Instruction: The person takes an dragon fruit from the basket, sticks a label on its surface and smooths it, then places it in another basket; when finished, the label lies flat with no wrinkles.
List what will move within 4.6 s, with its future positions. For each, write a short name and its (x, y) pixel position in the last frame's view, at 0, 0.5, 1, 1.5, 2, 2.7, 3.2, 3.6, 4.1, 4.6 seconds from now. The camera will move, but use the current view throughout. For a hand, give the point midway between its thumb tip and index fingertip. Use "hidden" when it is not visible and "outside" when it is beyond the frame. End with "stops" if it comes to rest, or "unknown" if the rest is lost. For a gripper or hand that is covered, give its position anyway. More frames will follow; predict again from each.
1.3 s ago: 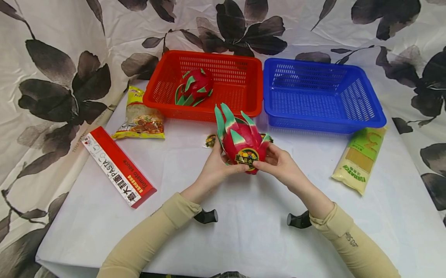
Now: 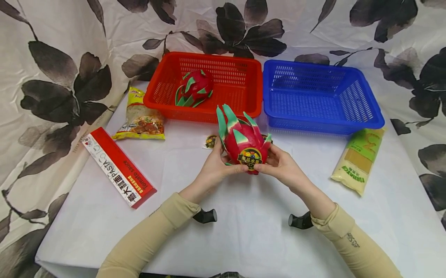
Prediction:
pink dragon fruit with round label: (244, 144) (244, 144) (242, 144) (243, 144) (244, 143) (243, 143) (244, 143) (248, 143) (253, 143) (259, 143)
left hand: (232, 146) (232, 146) (230, 146) (231, 146) (232, 145) (232, 146) (231, 145) (234, 146) (235, 142) (240, 138)
right hand: (248, 155) (249, 154) (248, 153) (248, 154) (250, 153) (249, 150) (250, 147) (251, 147) (256, 147) (263, 144)

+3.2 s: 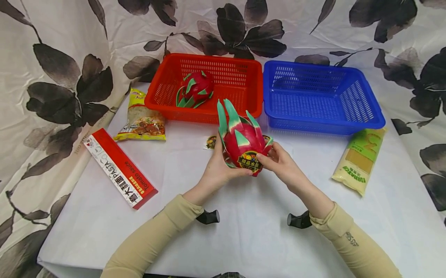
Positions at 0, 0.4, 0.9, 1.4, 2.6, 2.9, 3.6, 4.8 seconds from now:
pink dragon fruit with round label: (245, 143) (249, 143) (254, 143) (260, 143) (299, 124) (312, 112) (319, 106) (303, 87)
left hand: (232, 145) (235, 146) (236, 142) (241, 138) (265, 133) (271, 131) (274, 119) (273, 119)
right hand: (251, 148) (252, 147) (256, 147) (264, 144) (297, 121) (310, 109) (318, 102) (302, 82)

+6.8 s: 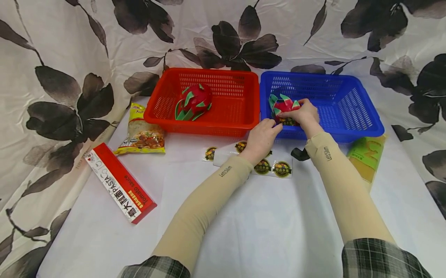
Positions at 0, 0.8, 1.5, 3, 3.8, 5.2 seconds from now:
left hand: (271, 129) (271, 129) (271, 129) (230, 155) (205, 151) (204, 106)
right hand: (284, 108) (283, 107) (281, 102) (248, 130) (231, 129) (232, 128)

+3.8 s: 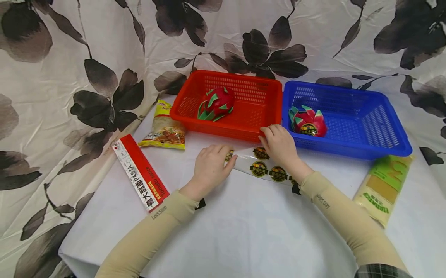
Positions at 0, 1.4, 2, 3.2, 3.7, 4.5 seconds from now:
pink dragon fruit: (218, 103) (218, 103) (218, 103) (220, 102) (224, 105) (238, 111)
left hand: (227, 152) (229, 108) (220, 99) (217, 103) (214, 101) (229, 109)

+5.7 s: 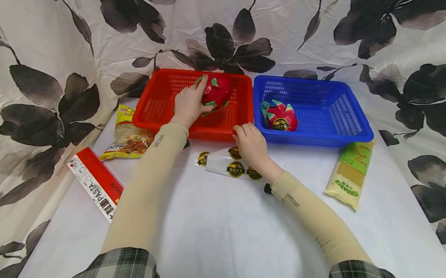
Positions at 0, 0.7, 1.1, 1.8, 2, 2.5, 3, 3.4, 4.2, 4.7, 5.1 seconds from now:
pink dragon fruit: (213, 92) (219, 112) (225, 154) (241, 202) (244, 207) stops
round black and gold sticker: (236, 153) (236, 153) (236, 153) (236, 153) (236, 153) (236, 153) (236, 153) (236, 153) (240, 153) (245, 155) (247, 154)
left hand: (205, 93) (202, 119) (207, 157) (227, 196) (230, 202) (231, 211) (232, 207) (226, 172) (210, 154) (215, 152) (215, 151)
right hand: (228, 131) (228, 132) (232, 136) (235, 172) (238, 182) (241, 186) (241, 183) (244, 177) (242, 154) stops

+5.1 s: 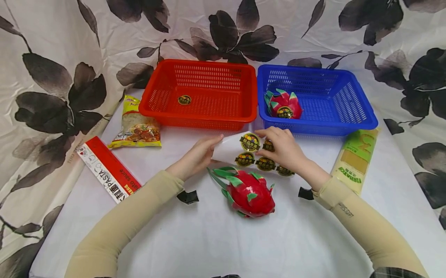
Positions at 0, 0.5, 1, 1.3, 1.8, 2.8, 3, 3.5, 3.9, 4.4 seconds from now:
white sticker sheet: (254, 153) (253, 149) (248, 148) (250, 151) (250, 151) (245, 148) (241, 143) (234, 143) (238, 148) (238, 144)
round black and gold sticker: (250, 142) (245, 146) (239, 142) (240, 143) (241, 143) (241, 141) (243, 150) (253, 148) (258, 150) (257, 148)
left hand: (219, 140) (222, 135) (222, 140) (224, 140) (224, 141) (222, 139) (216, 136) (209, 140) (213, 139) (231, 155)
right hand: (249, 144) (246, 145) (241, 146) (235, 153) (236, 152) (240, 148) (242, 146) (253, 146) (258, 146) (260, 147)

